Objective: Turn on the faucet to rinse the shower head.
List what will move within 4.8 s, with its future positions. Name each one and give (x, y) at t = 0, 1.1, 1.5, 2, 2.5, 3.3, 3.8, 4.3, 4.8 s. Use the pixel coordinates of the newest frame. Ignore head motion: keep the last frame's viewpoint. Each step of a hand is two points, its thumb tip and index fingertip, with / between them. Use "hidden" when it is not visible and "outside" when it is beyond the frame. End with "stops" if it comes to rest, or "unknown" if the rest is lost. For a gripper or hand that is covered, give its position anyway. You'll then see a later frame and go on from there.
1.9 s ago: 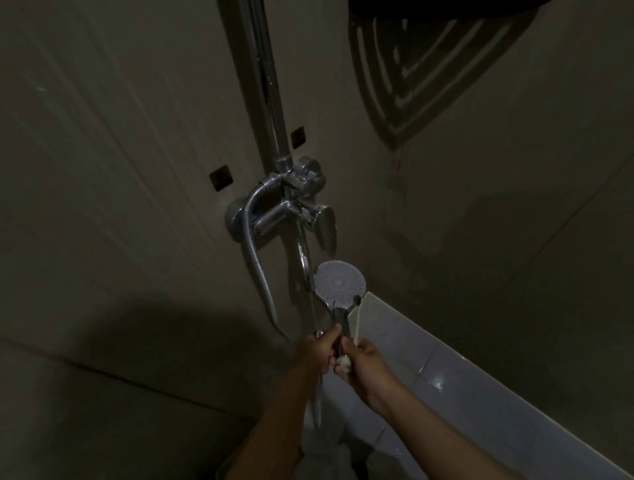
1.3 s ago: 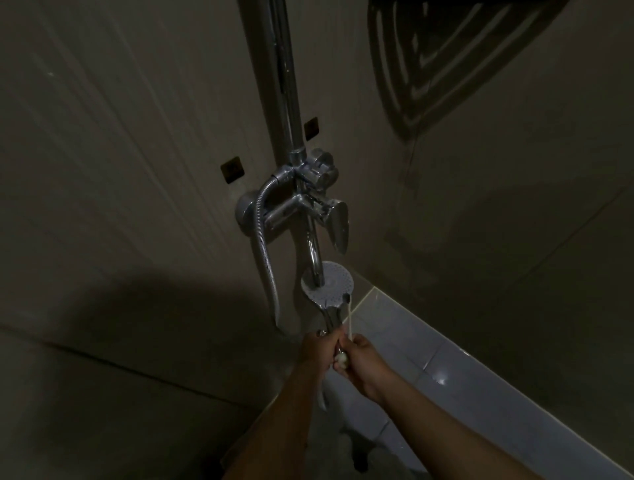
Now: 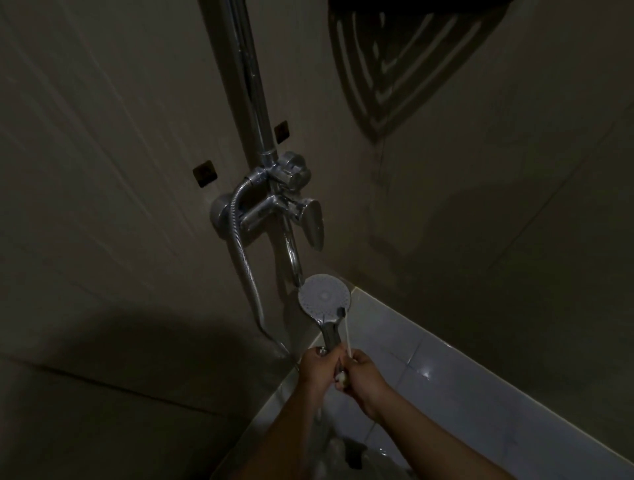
chrome handheld shower head: (326, 303) (293, 312) (304, 320) (312, 303) (313, 313) (304, 303) (304, 305) (304, 306) (306, 316)
white toothbrush with dark bristles: (347, 335) (327, 330) (333, 341) (335, 321) (321, 308) (333, 298) (332, 310) (362, 320) (368, 335)
left hand: (343, 346)/(341, 359) (320, 348)/(320, 360) (328, 363)/(328, 370) (334, 345)/(334, 350) (329, 358)/(324, 360) (319, 347)/(312, 357) (317, 346)/(315, 353) (320, 352)/(318, 357) (324, 362)/(321, 364)
right hand: (341, 351)/(336, 358) (322, 351)/(318, 358) (327, 363)/(328, 368) (342, 339)/(339, 348) (342, 319)/(338, 320) (353, 317)/(345, 321) (352, 328)/(345, 335) (377, 338)/(368, 348) (382, 353)/(372, 365)

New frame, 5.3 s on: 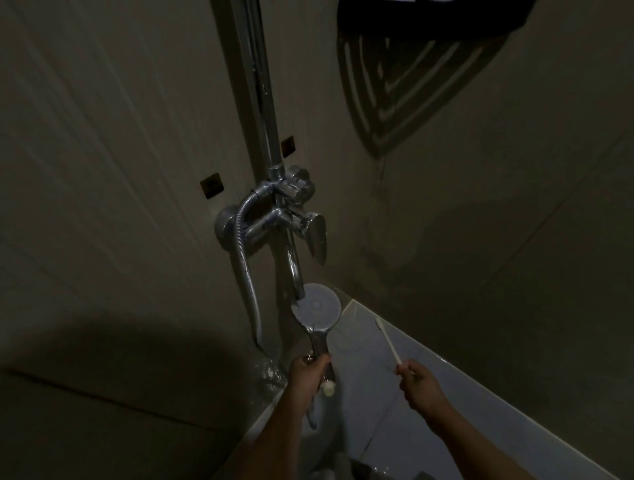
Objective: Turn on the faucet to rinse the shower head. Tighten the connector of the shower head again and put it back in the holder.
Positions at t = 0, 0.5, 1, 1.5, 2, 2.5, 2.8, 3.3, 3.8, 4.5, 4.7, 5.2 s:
chrome handheld shower head: (317, 314) (298, 315) (308, 326) (298, 323) (302, 329) (354, 337) (443, 374) outside hidden hidden hidden hidden
white toothbrush with dark bristles: (389, 342) (382, 340) (359, 262) (346, 245) (337, 251) (418, 310) (544, 401) outside hidden hidden hidden hidden
metal shower hose with connector: (258, 332) (263, 335) (257, 335) (258, 338) (258, 338) (270, 359) (302, 418) outside hidden hidden hidden hidden
left hand: (328, 357)/(328, 364) (316, 354)/(315, 365) (325, 367)/(327, 375) (315, 362)/(314, 374) (317, 368)/(319, 379) (372, 386)/(372, 396) (451, 405)/(466, 427) outside unknown
right hand: (404, 365)/(395, 376) (394, 363)/(385, 374) (356, 278)/(344, 283) (340, 260)/(333, 264) (330, 264)/(326, 272) (418, 335)/(406, 333) (533, 432)/(524, 428) outside unknown

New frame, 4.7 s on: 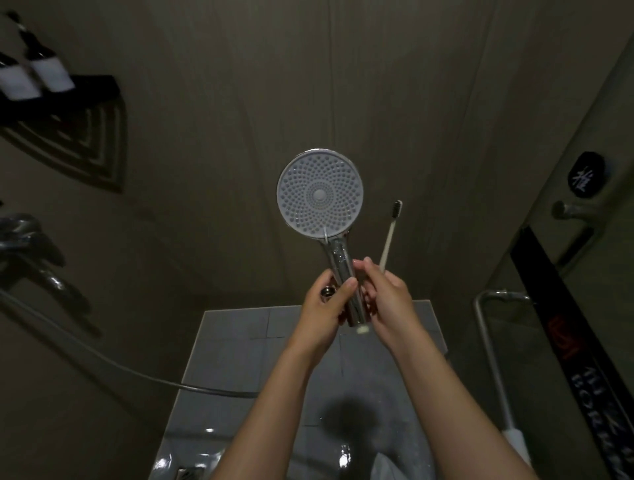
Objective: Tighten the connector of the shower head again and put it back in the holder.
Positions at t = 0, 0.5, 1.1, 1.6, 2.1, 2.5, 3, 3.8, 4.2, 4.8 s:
chrome handheld shower head: (323, 206) (348, 201) (350, 208) (366, 202) (401, 202) (397, 197) (401, 207) (411, 194) (391, 192) (388, 192)
white toothbrush with dark bristles: (389, 240) (383, 245) (375, 245) (376, 236) (380, 232) (379, 230) (380, 242) (393, 227) (372, 226) (368, 229)
metal shower hose with connector: (129, 371) (135, 364) (133, 365) (120, 378) (127, 362) (125, 380) (149, 375) (121, 377) (101, 373) (92, 382)
left hand: (354, 280)/(358, 271) (359, 277)/(363, 267) (351, 280)/(360, 273) (331, 309)/(315, 291) (342, 325)/(342, 328) (349, 320)/(343, 323) (360, 321)/(355, 320) (341, 324)/(346, 325) (329, 317)/(325, 318) (328, 318)/(309, 316)
right hand: (359, 261)/(347, 263) (349, 263)/(342, 261) (342, 268)/(337, 268) (352, 258)/(357, 262) (358, 248)/(361, 246) (357, 251)/(363, 248) (361, 263)/(377, 259) (369, 247)/(381, 247) (346, 247)/(360, 246) (342, 249)/(359, 251)

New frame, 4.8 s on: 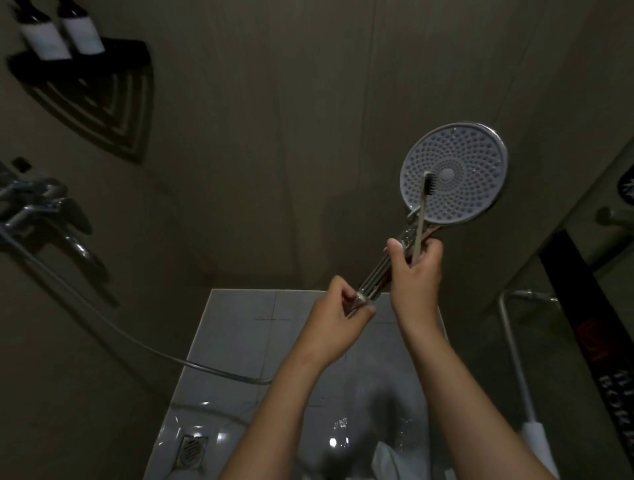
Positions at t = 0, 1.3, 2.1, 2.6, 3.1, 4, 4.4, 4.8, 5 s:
chrome handheld shower head: (447, 185) (473, 207) (455, 199) (459, 195) (455, 196) (451, 197) (453, 196) (451, 193) (458, 194)
white toothbrush with dark bristles: (421, 220) (439, 233) (426, 224) (431, 221) (430, 224) (426, 225) (426, 222) (425, 218) (431, 217)
metal shower hose with connector: (149, 348) (151, 347) (151, 328) (154, 330) (152, 327) (141, 330) (146, 331) (142, 326) (143, 326)
left hand: (371, 305)/(355, 301) (374, 311)/(365, 293) (362, 299)/(350, 282) (361, 297)/(357, 281) (358, 289)/(355, 281) (357, 291)/(367, 286) (366, 303)/(362, 280) (360, 291)/(373, 301) (362, 292)/(364, 301)
right hand: (392, 238)/(409, 241) (407, 247)/(422, 253) (394, 236)/(409, 239) (398, 235)/(413, 239) (400, 235)/(412, 239) (400, 238)/(406, 240) (400, 235)/(405, 237) (400, 233)/(403, 236) (401, 229)/(406, 228)

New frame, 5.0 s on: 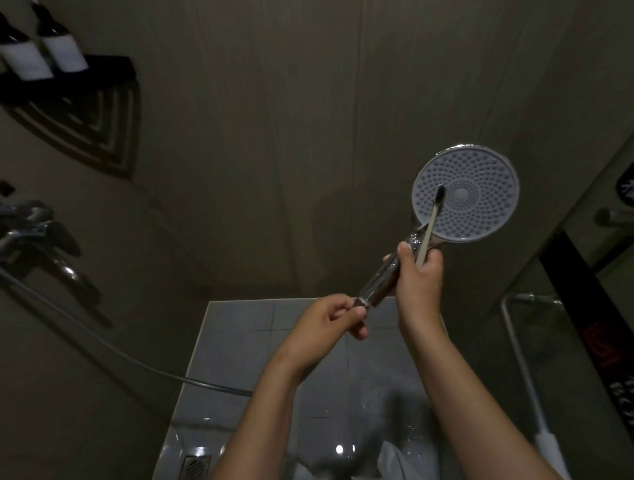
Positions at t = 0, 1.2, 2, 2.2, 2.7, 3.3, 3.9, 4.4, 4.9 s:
chrome handheld shower head: (457, 204) (445, 208) (445, 210) (443, 212) (433, 211) (439, 212) (443, 196) (459, 207) (437, 185)
white toothbrush with dark bristles: (430, 229) (418, 235) (417, 234) (414, 237) (408, 237) (410, 237) (415, 222) (428, 227) (416, 217)
metal shower hose with connector: (134, 361) (125, 369) (118, 364) (123, 367) (122, 369) (124, 372) (121, 374) (132, 372) (119, 370)
left hand: (363, 309)/(366, 318) (363, 333)/(348, 324) (353, 319)/(357, 323) (357, 329)/(348, 316) (344, 317)/(362, 328) (358, 331)/(346, 322) (347, 312)/(355, 322) (359, 314)/(345, 311) (349, 313)/(358, 329)
right hand: (400, 242)/(405, 240) (389, 249)/(394, 249) (387, 247)/(391, 247) (384, 250)/(389, 251) (382, 251)/(387, 255) (383, 251)/(386, 259) (385, 239)/(386, 244) (398, 239)/(398, 248) (382, 234)/(383, 240)

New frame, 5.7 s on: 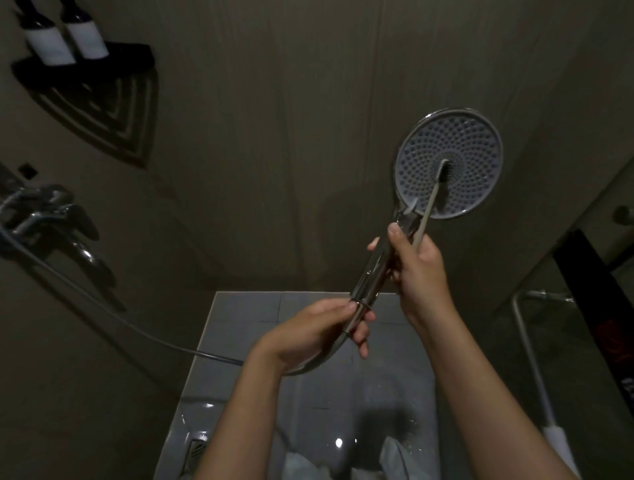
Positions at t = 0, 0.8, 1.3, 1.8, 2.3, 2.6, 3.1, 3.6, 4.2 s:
chrome handheld shower head: (444, 175) (457, 168) (471, 147) (444, 144) (362, 57) outside (60, 15) (69, 104) (108, 159)
white toothbrush with dark bristles: (430, 207) (445, 201) (464, 188) (437, 184) (362, 147) (279, 102) (121, 99) (103, 151) (125, 193)
metal shower hose with connector: (144, 335) (153, 346) (162, 337) (169, 351) (172, 339) (112, 340) outside (31, 258) (31, 266)
left hand: (359, 305)/(375, 322) (384, 298)/(377, 313) (396, 298)/(394, 312) (394, 275)/(394, 281) (356, 211)/(369, 214) (283, 165)/(297, 167) (139, 146)/(136, 130) (117, 182)/(127, 184) (95, 213)/(105, 217)
right hand: (390, 223)/(390, 232) (404, 218)/(409, 231) (416, 205)/(418, 216) (395, 209)/(399, 213) (340, 175)/(345, 195) (263, 134)/(271, 166) (108, 123)/(119, 142) (93, 169)/(103, 177) (117, 212)/(116, 213)

